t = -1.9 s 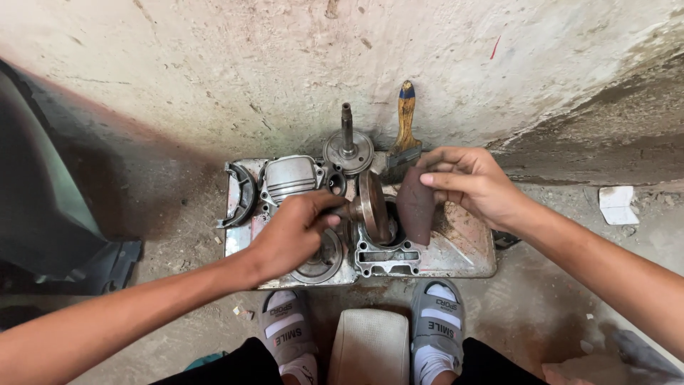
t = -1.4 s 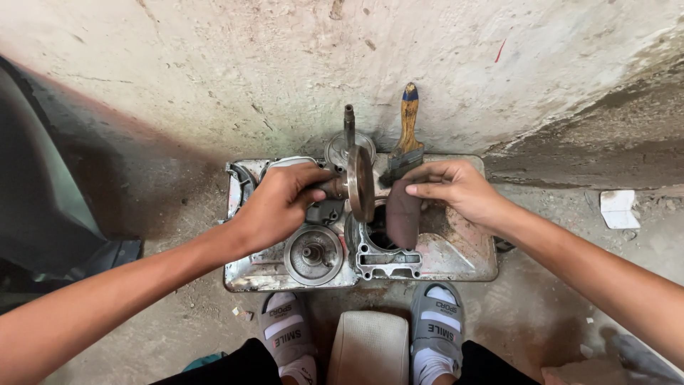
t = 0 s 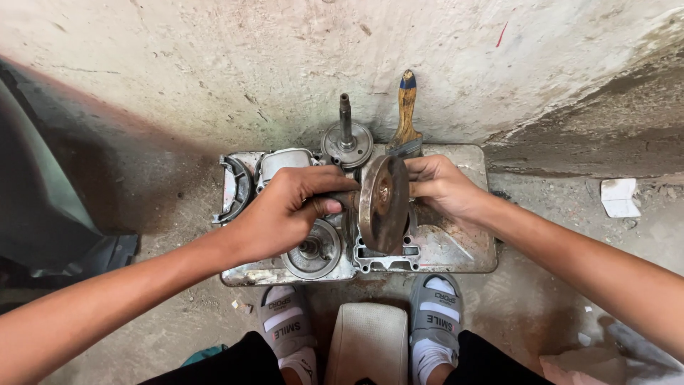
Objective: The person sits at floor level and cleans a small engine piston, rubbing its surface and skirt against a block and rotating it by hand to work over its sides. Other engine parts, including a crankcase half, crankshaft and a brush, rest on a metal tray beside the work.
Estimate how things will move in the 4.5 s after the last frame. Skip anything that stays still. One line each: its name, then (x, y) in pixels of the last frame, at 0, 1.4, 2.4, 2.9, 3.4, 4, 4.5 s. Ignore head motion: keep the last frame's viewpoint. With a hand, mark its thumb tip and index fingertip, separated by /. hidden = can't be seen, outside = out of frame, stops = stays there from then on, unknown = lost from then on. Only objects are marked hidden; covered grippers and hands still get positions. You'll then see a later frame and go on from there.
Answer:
rusty crankshaft half with round flywheel: (374, 203) (380, 212) (375, 211) (378, 215) (373, 215) (376, 212) (385, 213)
piece of dark brown sandpaper: hidden (402, 220) (401, 217) (403, 214) (454, 186) (449, 204) (443, 199)
left hand: (335, 209)/(357, 186) (354, 219)/(367, 194) (343, 223)/(350, 208) (333, 227)/(344, 212) (339, 221)/(344, 215) (352, 219)/(345, 216) (358, 230)/(356, 212)
right hand: (399, 190)/(384, 176) (399, 186)/(391, 183) (399, 188)/(391, 187) (409, 190)/(404, 190) (466, 154)/(459, 161) (440, 184)/(440, 183) (446, 198)/(445, 186)

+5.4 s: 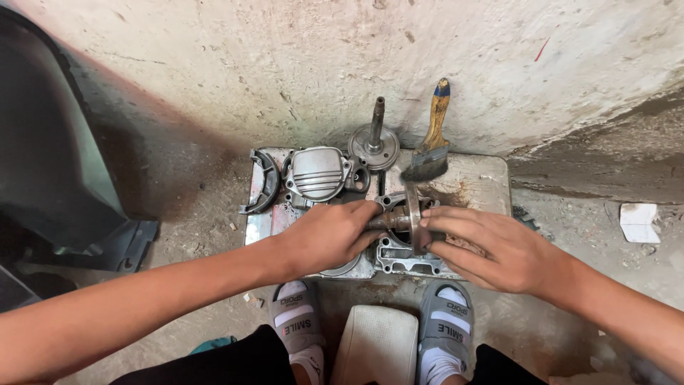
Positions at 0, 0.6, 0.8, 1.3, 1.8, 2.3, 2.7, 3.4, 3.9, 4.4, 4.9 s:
rusty crankshaft half with round flywheel: (404, 218) (403, 218) (403, 216) (404, 215) (398, 219) (398, 219) (395, 220) (403, 217) (409, 216) (410, 216) (417, 229)
piece of dark brown sandpaper: (438, 227) (440, 199) (440, 195) (441, 197) (432, 197) (431, 211) (424, 207) (428, 201) (433, 210) (434, 201) (429, 204)
left hand: (380, 239)/(372, 219) (367, 232)/(377, 210) (377, 230)/(377, 212) (393, 232)/(372, 210) (363, 257)/(380, 205) (354, 249)/(367, 217) (355, 248)/(358, 222) (408, 235)/(379, 227) (403, 233)/(375, 230) (375, 236)/(395, 206) (371, 237)/(399, 209)
right hand: (448, 260)/(432, 240) (447, 251)/(430, 235) (440, 242)/(423, 230) (435, 257)/(425, 229) (434, 255)/(420, 229) (437, 255)/(423, 228) (431, 256)/(417, 226) (436, 244)/(425, 222) (441, 242)/(434, 217) (445, 235)/(439, 212) (443, 242)/(435, 214)

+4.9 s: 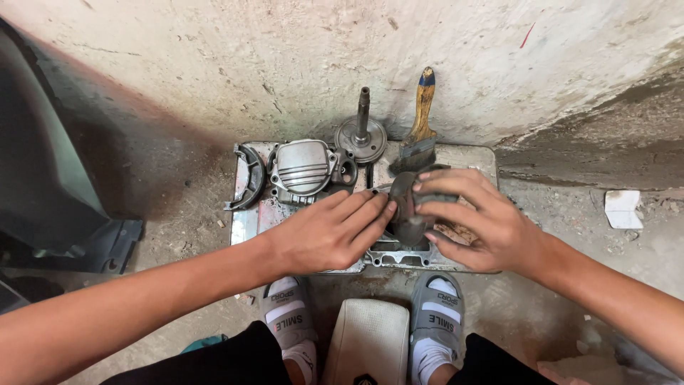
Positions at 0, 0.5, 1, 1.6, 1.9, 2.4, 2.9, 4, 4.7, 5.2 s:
rusty crankshaft half with round flywheel: (405, 222) (407, 219) (397, 219) (387, 211) (389, 209) (390, 208) (390, 200) (391, 213) (388, 217) (386, 209)
piece of dark brown sandpaper: (417, 197) (407, 190) (403, 194) (397, 187) (404, 182) (406, 192) (416, 195) (409, 199) (408, 197) (406, 210)
left hand: (359, 232)/(387, 203) (361, 231)/(386, 203) (359, 229)/(374, 194) (357, 224)/(361, 200) (356, 230)/(363, 203) (358, 224)/(361, 204) (354, 217)/(363, 194) (364, 231)/(376, 206) stops
right hand: (432, 235)/(423, 207) (425, 233)/(414, 194) (422, 238)/(407, 203) (417, 240)/(404, 186) (428, 207)/(414, 185) (425, 221)/(419, 193) (417, 227)/(422, 194) (407, 234)/(409, 208) (409, 227)/(407, 206) (417, 249)/(411, 230)

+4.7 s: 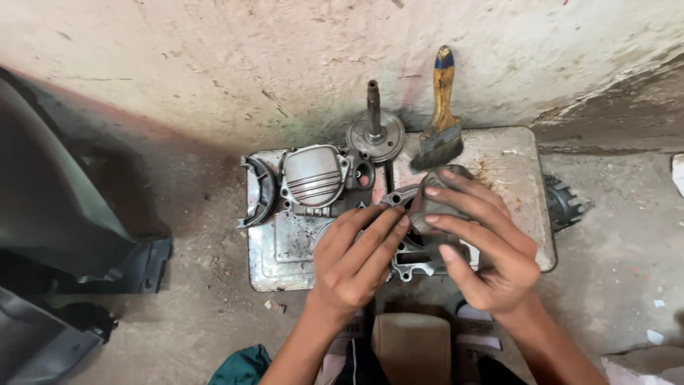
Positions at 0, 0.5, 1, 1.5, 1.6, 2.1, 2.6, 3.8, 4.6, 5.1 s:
rusty crankshaft half with round flywheel: (415, 229) (411, 219) (420, 215) (434, 226) (420, 216) (420, 218) (433, 222) (418, 217) stops
piece of dark brown sandpaper: (436, 203) (436, 217) (445, 224) (435, 192) (443, 225) (446, 223) (445, 187) (438, 225) (433, 230) (438, 230)
right hand: (441, 240)/(436, 214) (453, 264)/(443, 240) (466, 266)/(449, 231) (449, 230)/(442, 199) (476, 277)/(451, 236) (470, 260)/(449, 224) (485, 227)/(450, 189) (462, 262)/(444, 228) (476, 272)/(444, 228) (494, 283)/(452, 231)

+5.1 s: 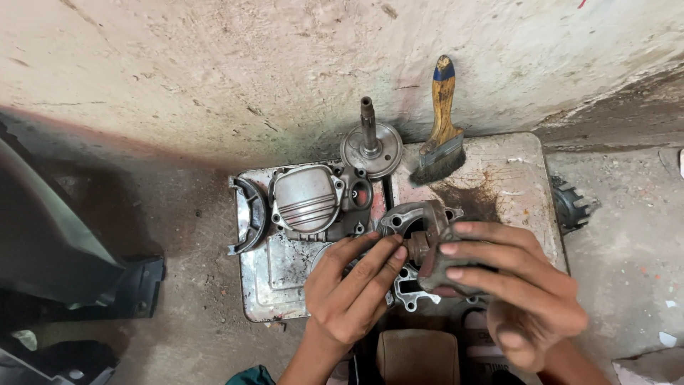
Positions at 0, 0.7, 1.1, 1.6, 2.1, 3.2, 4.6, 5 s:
rusty crankshaft half with round flywheel: (419, 245) (436, 256) (436, 253) (436, 253) (420, 248) (438, 252) stops
piece of dark brown sandpaper: (442, 264) (429, 219) (426, 210) (436, 216) (441, 255) (422, 203) (424, 197) (431, 208)
right hand: (509, 331)/(458, 263) (468, 265)/(449, 219) (470, 251)/(448, 209) (473, 281)/(461, 215) (495, 327)/(456, 256) (501, 249)/(439, 201) (479, 260)/(448, 196) (474, 249)/(451, 206)

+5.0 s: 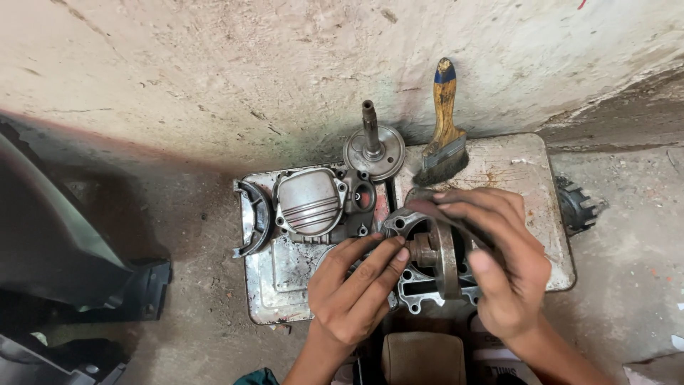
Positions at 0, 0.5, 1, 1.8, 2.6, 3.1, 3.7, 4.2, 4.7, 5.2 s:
rusty crankshaft half with round flywheel: (437, 251) (437, 253) (434, 255) (420, 248) (419, 248) (418, 246) (434, 255) (434, 256) (436, 262) (417, 249)
piece of dark brown sandpaper: (430, 209) (429, 215) (450, 239) (432, 271) (430, 277) (425, 277) (415, 202) (424, 205) (421, 229) (431, 271)
right hand: (473, 250)/(450, 206) (474, 309)/(450, 226) (488, 320)/(472, 255) (450, 316)/(441, 272) (451, 320)/(436, 284) (452, 311)/(437, 272) (463, 268)/(442, 204) (465, 257)/(447, 207) (480, 271)/(441, 230) (480, 333)/(442, 276)

